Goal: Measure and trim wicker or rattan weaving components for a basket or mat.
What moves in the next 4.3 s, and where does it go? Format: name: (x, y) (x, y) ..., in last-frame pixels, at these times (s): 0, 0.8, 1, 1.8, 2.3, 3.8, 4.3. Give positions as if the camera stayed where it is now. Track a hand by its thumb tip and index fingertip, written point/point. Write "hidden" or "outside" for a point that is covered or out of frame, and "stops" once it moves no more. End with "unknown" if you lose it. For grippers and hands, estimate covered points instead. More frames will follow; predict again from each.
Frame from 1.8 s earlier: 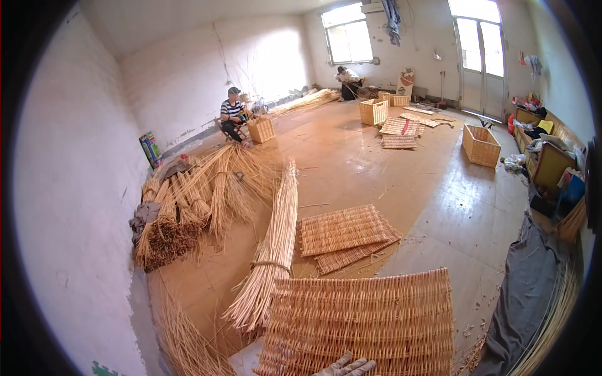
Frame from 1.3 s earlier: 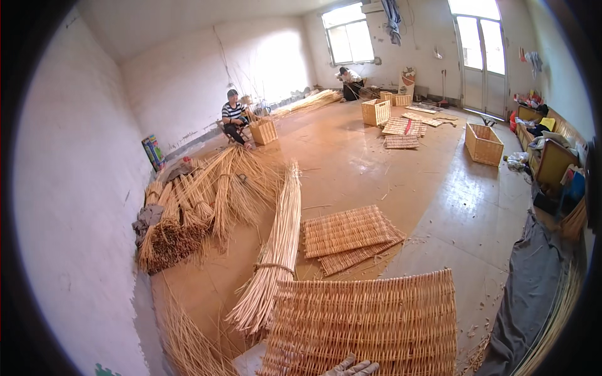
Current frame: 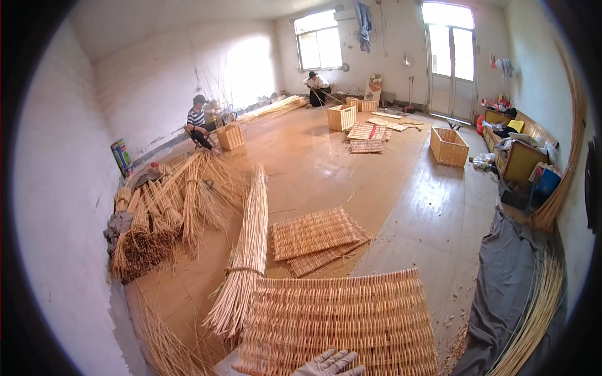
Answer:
woven wicker panel: (339, 329) (261, 199) (330, 281) (354, 325) (348, 348) (336, 350) (338, 346)
red-handled cutters: hidden outside outside outside outside (386, 359) outside
left hand: outside/(361, 364) (266, 301)/(266, 281) (320, 343)/(328, 332) (350, 274)/(338, 262) (327, 302)/(326, 292) (347, 310)/(334, 300) (346, 302)/(327, 300)
right hand: outside outside outside outside outside (383, 373)/(398, 365) outside

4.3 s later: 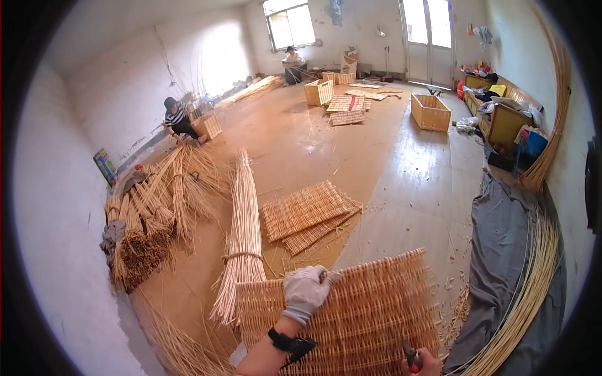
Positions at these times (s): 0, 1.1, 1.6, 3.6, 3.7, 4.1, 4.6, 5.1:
woven wicker panel: (340, 321) (334, 323) (335, 321) (381, 329) (384, 330) (399, 328) stops
red-handled cutters: (411, 357) (423, 355) (422, 354) (426, 368) (426, 368) (421, 365) (422, 367) (428, 357)
left hand: (342, 276)/(323, 277) (350, 307)/(343, 281) (382, 359)/(398, 328) (380, 349)/(390, 329) (384, 348)/(394, 326) (419, 337)/(428, 320) stops
right hand: (404, 360)/(418, 363) (412, 354)/(418, 356) (412, 353)/(418, 353) outside/(428, 365) outside/(428, 363) (418, 375)/(423, 358) outside/(419, 364) (421, 368)/(426, 361)

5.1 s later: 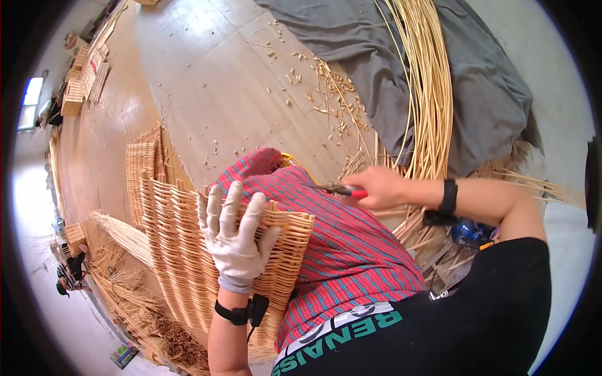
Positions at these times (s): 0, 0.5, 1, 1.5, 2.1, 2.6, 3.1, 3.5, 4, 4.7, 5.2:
woven wicker panel: (221, 263) (218, 260) (223, 257) (237, 249) (232, 241) (230, 243) (228, 243) (226, 239) (223, 242) (220, 243) (216, 245)
red-handled cutters: (340, 190) (308, 206) (322, 181) (305, 167) (308, 195) (301, 172) (278, 168) (250, 165) (242, 159) (226, 140) (212, 141)
left hand: (274, 225)/(258, 198) (254, 220)/(223, 195) (194, 236)/(160, 222) (215, 265)/(188, 249) (214, 262)/(191, 247) (216, 262)/(191, 248) (215, 262)/(193, 247) (218, 258)/(194, 245) (223, 258)/(199, 245) stops
right hand: (345, 212)/(345, 193) (315, 225)/(305, 197) (320, 206)/(324, 196) (298, 200)/(295, 202) (312, 216)/(298, 180) (299, 193)/(304, 172) (282, 189)/(283, 166) (249, 182)/(246, 159) (242, 177)/(236, 151) (226, 159)/(225, 138) (215, 161)/(206, 133)

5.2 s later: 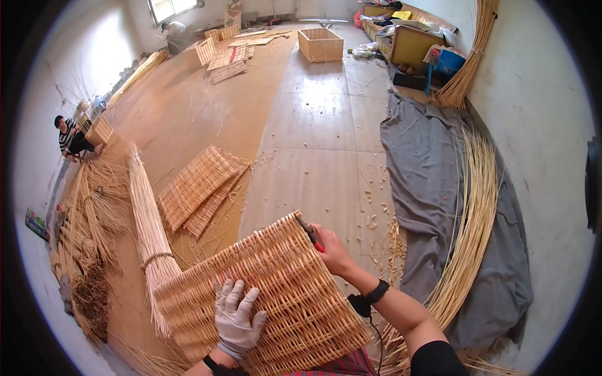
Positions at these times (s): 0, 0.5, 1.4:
red-handled cutters: (310, 233) (330, 214) (331, 229)
right hand: (304, 248)/(309, 224) (330, 225)/(339, 225) (327, 246)/(338, 243)

